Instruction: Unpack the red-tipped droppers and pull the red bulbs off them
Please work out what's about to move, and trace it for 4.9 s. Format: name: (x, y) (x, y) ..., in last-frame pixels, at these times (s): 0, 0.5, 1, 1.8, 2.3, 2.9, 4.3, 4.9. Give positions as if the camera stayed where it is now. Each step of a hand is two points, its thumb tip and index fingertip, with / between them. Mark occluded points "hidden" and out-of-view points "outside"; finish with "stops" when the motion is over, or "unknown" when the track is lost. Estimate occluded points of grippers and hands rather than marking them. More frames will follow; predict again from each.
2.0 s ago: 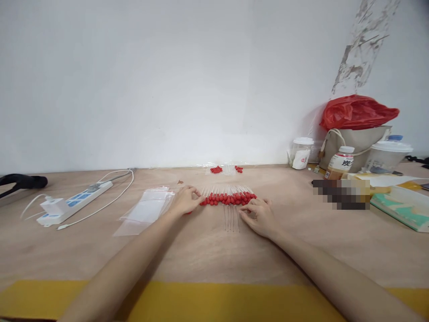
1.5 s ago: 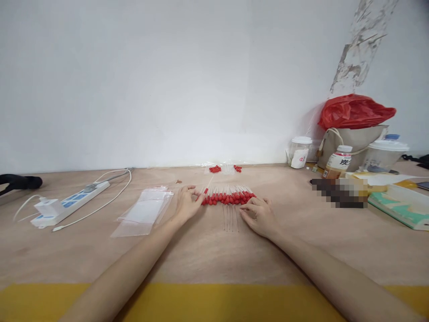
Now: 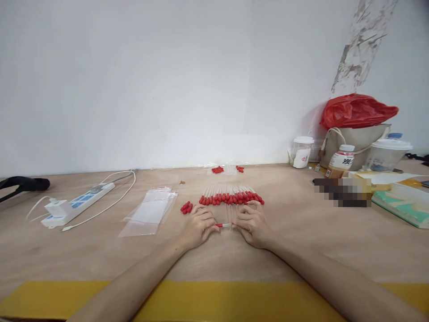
red dropper bulb: (219, 224) (209, 220) (175, 193) (182, 206) hidden hidden hidden hidden
clear glass dropper tube: (229, 224) (245, 218) (228, 202) (222, 218) hidden hidden hidden hidden
red dropper bulb: hidden hidden hidden hidden (202, 200) (214, 192) (220, 225) (197, 199)
clear glass dropper tube: hidden hidden hidden hidden (205, 190) (219, 186) (230, 225) (248, 210)
left hand: (220, 227)/(217, 231) (211, 224)/(212, 227) (174, 197)/(175, 192) (182, 200)/(184, 203) (198, 199)/(197, 202) (212, 193)/(210, 197) (221, 225)/(217, 228) (191, 203)/(196, 199)
right hand: (235, 223)/(235, 228) (246, 217)/(244, 222) (232, 203)/(230, 205) (217, 226)/(226, 220) (243, 203)/(243, 208) (245, 209)/(244, 213) (237, 223)/(234, 227) (249, 209)/(245, 209)

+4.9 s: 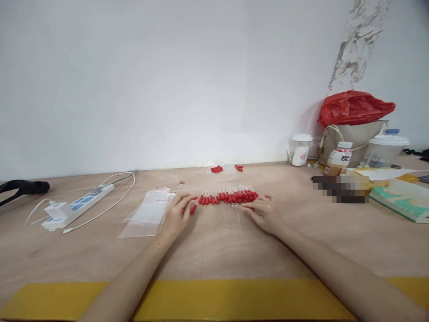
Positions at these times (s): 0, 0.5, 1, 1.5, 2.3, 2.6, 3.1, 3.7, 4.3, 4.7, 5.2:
red dropper bulb: (196, 199) (178, 200) (180, 206) hidden hidden hidden hidden hidden hidden hidden hidden
clear glass dropper tube: (247, 208) (223, 206) (221, 218) hidden hidden hidden hidden hidden hidden hidden hidden
red dropper bulb: hidden hidden hidden hidden (200, 199) (200, 199) (202, 200) (213, 215) (218, 222) (219, 225) (218, 226)
clear glass dropper tube: hidden hidden hidden hidden (205, 191) (205, 191) (206, 191) (224, 213) (226, 222) (228, 225) (229, 226)
left hand: (191, 202)/(196, 199) (178, 200)/(178, 200) (178, 201)/(180, 206) (184, 202)/(183, 203) (183, 200)/(178, 204) (183, 195)/(179, 199) (202, 195)/(196, 200) (211, 218)/(209, 221) (220, 223)/(217, 225) (220, 227)/(216, 228) (219, 227)/(216, 229)
right hand: (248, 207)/(244, 207) (224, 204)/(222, 207) (215, 221)/(224, 218) (226, 205)/(229, 208) (251, 209)/(251, 215) (251, 209)/(251, 214) (251, 209)/(253, 215) (228, 217)/(223, 210) (231, 221)/(229, 224) (232, 224)/(233, 228) (234, 225)/(237, 230)

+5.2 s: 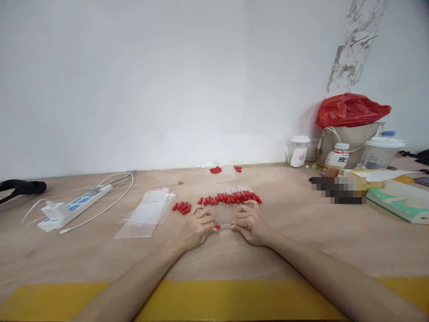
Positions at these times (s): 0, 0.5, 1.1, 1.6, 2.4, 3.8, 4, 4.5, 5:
red dropper bulb: (217, 226) (191, 206) (173, 201) (173, 206) hidden hidden hidden hidden hidden
clear glass dropper tube: (228, 226) (234, 210) (218, 206) (215, 218) hidden hidden hidden hidden hidden
red dropper bulb: (200, 201) (200, 201) (200, 201) (200, 201) (200, 201) (215, 222) (214, 225) (198, 219) (175, 196)
clear glass dropper tube: hidden (204, 192) (204, 192) (204, 192) (204, 192) (224, 221) (225, 225) (240, 209) (219, 205)
left hand: (218, 227)/(215, 230) (191, 209)/(195, 208) (175, 201)/(173, 201) (171, 200)/(171, 207) (201, 198)/(195, 203) (215, 224)/(217, 222) (214, 225)/(210, 227) (196, 218)/(198, 219) (173, 200)/(172, 195)
right hand: (233, 225)/(235, 230) (241, 211)/(240, 215) (220, 210)/(220, 212) (207, 224)/(216, 216) (246, 218)/(244, 215) (228, 221)/(226, 222) (229, 223)/(228, 226) (243, 210)/(241, 212) (221, 205)/(218, 207)

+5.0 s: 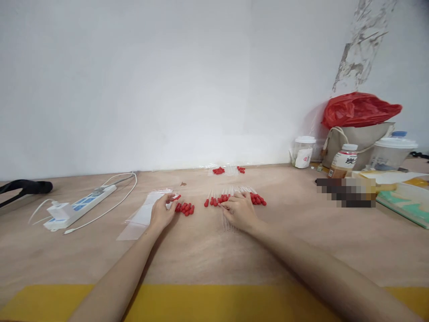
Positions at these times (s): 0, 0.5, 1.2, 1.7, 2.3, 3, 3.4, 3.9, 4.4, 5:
red dropper bulb: (178, 197) (179, 207) hidden hidden hidden hidden hidden hidden hidden hidden
clear glass dropper tube: (223, 207) (218, 221) hidden hidden hidden hidden hidden hidden hidden hidden
red dropper bulb: (206, 203) (206, 203) (207, 202) (204, 207) (216, 219) (220, 226) (189, 197) (177, 198) (176, 206) hidden
clear glass dropper tube: (210, 193) (210, 193) (211, 193) (216, 201) (227, 216) (229, 226) (236, 218) (217, 212) (216, 222) hidden
left hand: (176, 201)/(175, 196) (178, 201)/(180, 204) (211, 204)/(205, 203) (200, 210)/(201, 209) (213, 221)/(213, 221) (218, 226)/(217, 227) (185, 201)/(190, 196) (176, 200)/(175, 197) (175, 199)/(177, 204) (211, 201)/(211, 200)
right hand: (224, 206)/(222, 208) (210, 229)/(221, 222) (245, 204)/(247, 208) (241, 212)/(237, 202) (232, 220)/(227, 209) (234, 225)/(232, 228) (241, 216)/(238, 217) (218, 213)/(218, 216) (205, 231)/(217, 222) (244, 210)/(246, 214)

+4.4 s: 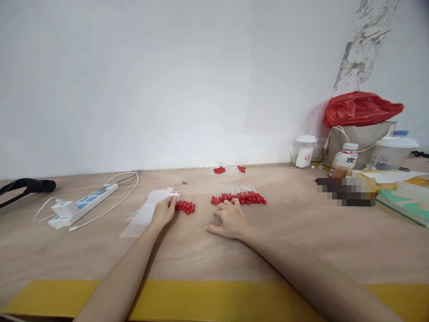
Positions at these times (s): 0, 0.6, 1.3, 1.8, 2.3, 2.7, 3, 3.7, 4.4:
red dropper bulb: (213, 200) (213, 199) (211, 207) (220, 217) (221, 222) (220, 225) (202, 215) (178, 194) (178, 205)
clear glass dropper tube: hidden (216, 190) (226, 201) (229, 218) (229, 223) (229, 225) (249, 216) (223, 204) (211, 215)
left hand: (177, 198)/(178, 202) (212, 200)/(212, 199) (206, 211)/(208, 205) (211, 220)/(215, 217) (222, 223)/(219, 225) (218, 224)/(216, 230) (203, 217)/(204, 220) (178, 198)/(177, 193) (185, 200)/(184, 198)
right hand: (206, 229)/(218, 221) (245, 209)/(246, 212) (241, 214)/(237, 199) (234, 220)/(228, 214) (236, 221)/(231, 224) (236, 222)/(233, 227) (248, 215)/(245, 218) (226, 205)/(226, 210) (210, 225)/(221, 219)

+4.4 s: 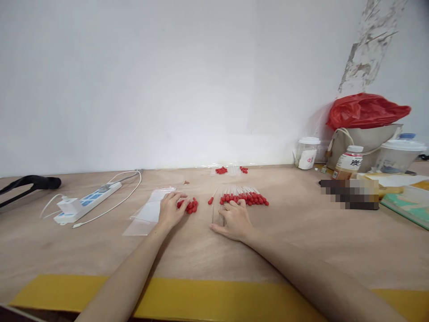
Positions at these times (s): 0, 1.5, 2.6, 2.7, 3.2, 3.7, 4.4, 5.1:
red dropper bulb: (210, 201) (222, 219) (170, 197) (172, 199) hidden hidden hidden hidden
clear glass dropper tube: (215, 191) (232, 219) (231, 207) (230, 210) (218, 216) hidden hidden hidden
red-tipped glass dropper: hidden hidden hidden hidden hidden (223, 197) (223, 196) (215, 191)
left hand: (187, 199)/(186, 198) (219, 220)/(219, 215) (174, 198)/(176, 195) (176, 199)/(176, 197) (202, 218)/(196, 220) (215, 215)/(215, 217) (223, 204)/(219, 204) (214, 198)/(211, 201)
right hand: (212, 225)/(223, 219) (236, 221)/(232, 219) (238, 212)/(232, 210) (233, 211)/(228, 211) (214, 218)/(219, 218) (227, 209)/(229, 212) (249, 209)/(247, 212) (249, 208)/(246, 210)

